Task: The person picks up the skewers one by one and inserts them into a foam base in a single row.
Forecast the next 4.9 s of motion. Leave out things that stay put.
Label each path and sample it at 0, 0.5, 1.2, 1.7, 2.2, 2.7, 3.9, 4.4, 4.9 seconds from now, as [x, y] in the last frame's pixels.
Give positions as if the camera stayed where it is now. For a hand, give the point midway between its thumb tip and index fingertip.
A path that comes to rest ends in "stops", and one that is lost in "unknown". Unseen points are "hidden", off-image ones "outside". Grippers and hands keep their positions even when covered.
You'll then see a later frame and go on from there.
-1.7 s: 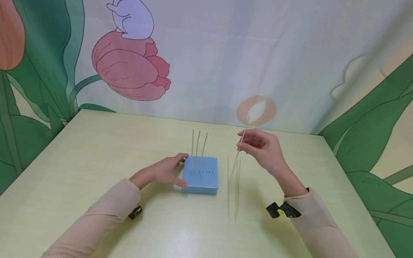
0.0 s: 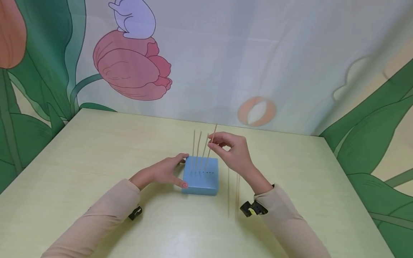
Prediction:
right hand: [208, 141] [208, 140] [208, 141] [208, 141] [206, 144] [205, 147] [202, 149] [201, 149] [214, 152]

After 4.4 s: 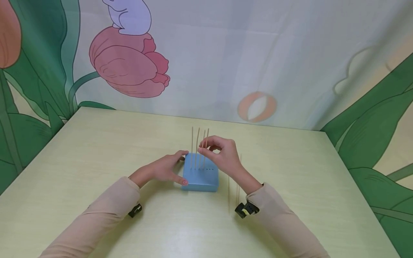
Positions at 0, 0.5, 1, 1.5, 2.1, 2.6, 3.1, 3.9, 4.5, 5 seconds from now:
thin wooden skewer: [239, 184] [239, 184] [239, 184] [239, 184] [239, 184] [239, 184] [240, 184] [243, 182] [246, 181] [246, 176]
right hand: [200, 146] [213, 149] [224, 154] [231, 160] [237, 160] [237, 160] [237, 161] [243, 156] [247, 148] [248, 144]

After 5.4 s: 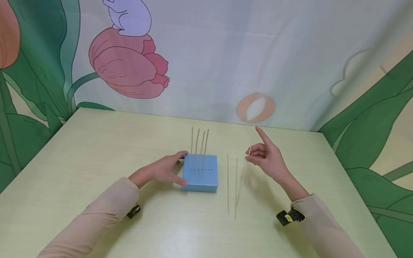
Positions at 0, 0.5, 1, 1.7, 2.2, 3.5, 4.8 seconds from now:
thin wooden skewer: [245, 171] [245, 154] [241, 148] [233, 145] [225, 141] [211, 147] [210, 151]
right hand: [247, 140] [241, 142] [237, 141] [230, 136] [223, 135] [209, 141] [212, 146]

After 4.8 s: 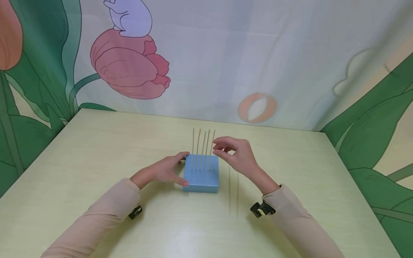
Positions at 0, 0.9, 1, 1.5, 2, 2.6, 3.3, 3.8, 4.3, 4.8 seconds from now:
thin wooden skewer: [237, 189] [237, 189] [237, 189] [237, 189] [238, 189] [241, 183] [244, 175] [244, 155] [236, 145] [225, 141]
right hand: [213, 146] [231, 158] [232, 159] [235, 162] [235, 164] [240, 159] [249, 140] [244, 138] [235, 136] [223, 137]

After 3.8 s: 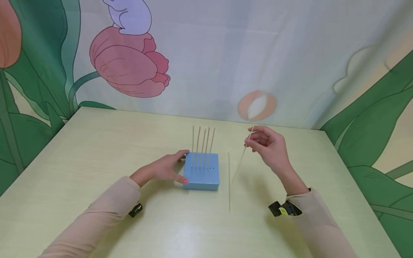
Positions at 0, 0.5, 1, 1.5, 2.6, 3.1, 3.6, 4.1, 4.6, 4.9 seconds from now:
thin wooden skewer: [243, 153] [236, 143] [225, 139] [219, 144] [215, 149] stops
right hand: [244, 136] [234, 134] [223, 135] [218, 136] [213, 142] [220, 145] [227, 150] [227, 157] stops

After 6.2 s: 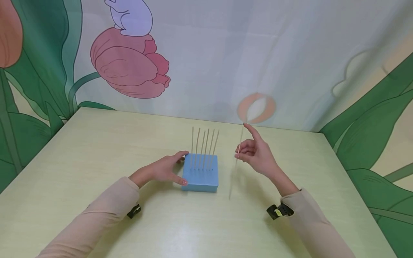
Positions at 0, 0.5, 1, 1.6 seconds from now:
thin wooden skewer: [237, 161] [235, 157] [229, 145] [221, 145]
right hand: [236, 139] [233, 142] [226, 141] [219, 141]

